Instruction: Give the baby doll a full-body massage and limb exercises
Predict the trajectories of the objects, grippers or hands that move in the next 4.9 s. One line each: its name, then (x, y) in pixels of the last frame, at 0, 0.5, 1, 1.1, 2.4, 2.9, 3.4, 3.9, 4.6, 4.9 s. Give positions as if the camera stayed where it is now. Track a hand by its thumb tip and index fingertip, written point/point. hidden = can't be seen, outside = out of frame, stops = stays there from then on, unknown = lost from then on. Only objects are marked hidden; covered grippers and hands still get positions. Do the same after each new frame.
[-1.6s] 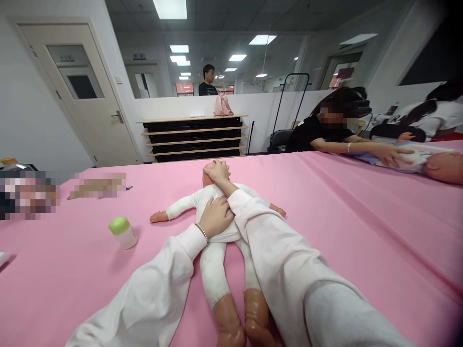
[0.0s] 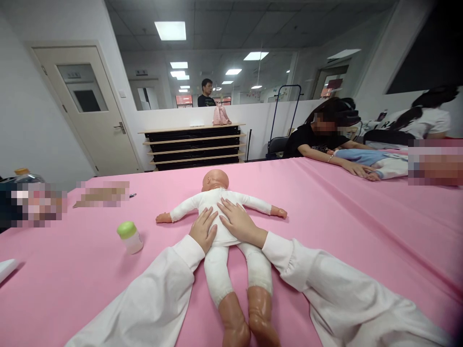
small bottle with green cap: (130, 237) (130, 237) (144, 226) (187, 226) (180, 222) stops
left hand: (215, 224)/(217, 212) (195, 218)/(187, 204) (163, 222)/(140, 209) (190, 226)/(189, 209) (252, 292)/(255, 245) (263, 300)/(261, 261) (246, 229)/(254, 231) (232, 215)/(237, 208) (242, 231)/(250, 234) (240, 225)/(245, 224)
right hand: (220, 216)/(216, 203) (224, 215)/(218, 206) (221, 215)/(210, 216) (225, 213)/(207, 224) (233, 217)/(216, 216) (237, 207)/(208, 219) unknown

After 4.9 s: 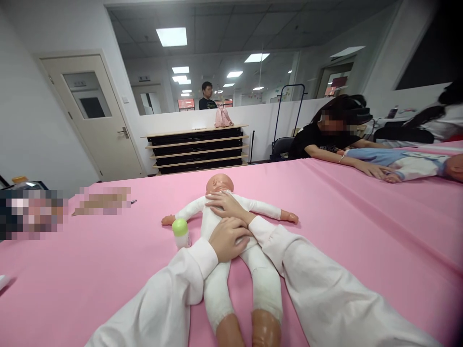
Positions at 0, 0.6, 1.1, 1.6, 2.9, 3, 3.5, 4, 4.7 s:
left hand: (248, 237)/(252, 236) (249, 242)/(248, 242) (235, 227)/(238, 223) (246, 239)/(246, 244) (245, 234)/(249, 224) (240, 228)/(243, 216) (218, 197)/(218, 199) (212, 201)/(202, 204) (213, 206)/(212, 196)
right hand: (211, 209)/(205, 206) (221, 222)/(212, 223) (211, 201)/(207, 198) (223, 227)/(215, 226) (205, 215)/(195, 209) (209, 207)/(200, 200) (229, 209)/(227, 195) (237, 210)/(234, 199) (236, 214)/(229, 203)

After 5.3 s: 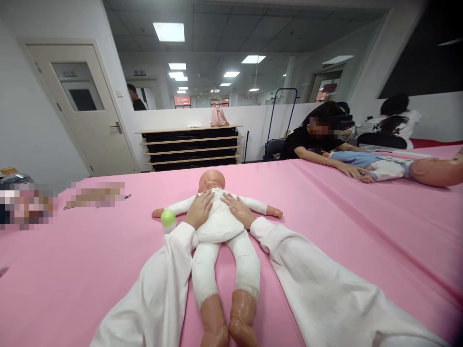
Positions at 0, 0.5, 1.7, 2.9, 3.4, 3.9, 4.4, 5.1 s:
left hand: (211, 203)/(215, 193) (189, 199)/(190, 193) (191, 200)/(193, 194) (188, 199)/(185, 194) (193, 200)/(195, 193) (215, 276)/(227, 281) (215, 263)/(225, 261) (214, 261)/(223, 258)
right hand: (227, 207)/(219, 199) (244, 198)/(244, 188) (243, 197)/(241, 188) (241, 198)/(240, 188) (240, 199)/(238, 191) (244, 287)/(231, 281) (241, 272)/(230, 262) (243, 258)/(231, 245)

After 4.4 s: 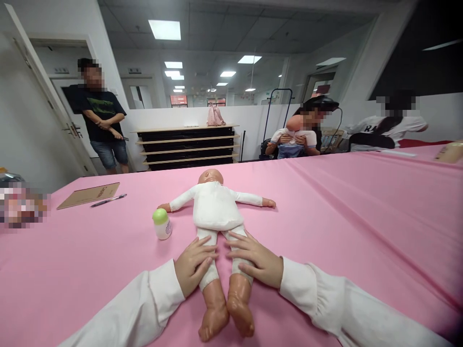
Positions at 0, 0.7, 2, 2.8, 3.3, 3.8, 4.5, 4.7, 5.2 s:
left hand: (210, 258)/(220, 257) (210, 257)/(219, 254) (207, 247)/(211, 236) (209, 249)/(214, 234) (201, 248)/(212, 253) (205, 267)/(214, 282) (201, 266)/(211, 287) (197, 243)/(206, 245) (206, 267)/(213, 283)
right hand: (236, 266)/(225, 257) (237, 253)/(226, 242) (239, 244)/(229, 230) (234, 256)/(223, 235) (240, 252)/(230, 244) (242, 277)/(230, 275) (247, 282)/(233, 282) (242, 244)/(234, 237) (243, 292)/(227, 285)

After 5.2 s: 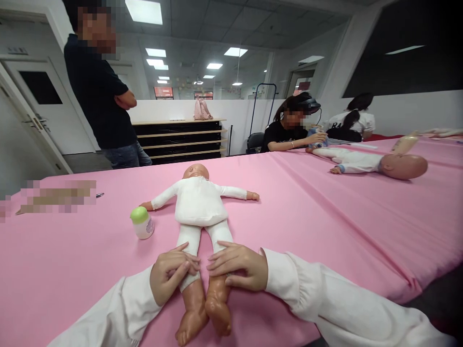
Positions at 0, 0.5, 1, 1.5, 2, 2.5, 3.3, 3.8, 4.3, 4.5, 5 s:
left hand: (188, 262)/(195, 277) (190, 248)/(198, 236) (182, 244)/(192, 244) (191, 263)/(200, 270) (193, 256)/(203, 245) (182, 242)/(193, 240) (174, 238)/(184, 242) (193, 270)/(206, 274) (168, 241)/(172, 260) (172, 237)/(179, 245) (192, 215)/(198, 213)
right hand: (224, 283)/(210, 277) (219, 262)/(207, 238) (225, 243)/(216, 233) (223, 278)/(208, 273) (222, 266)/(206, 244) (225, 245)/(214, 235) (230, 238)/(221, 236) (226, 300)/(207, 288) (225, 247)/(217, 239) (221, 256)/(210, 248) (216, 207)/(212, 203)

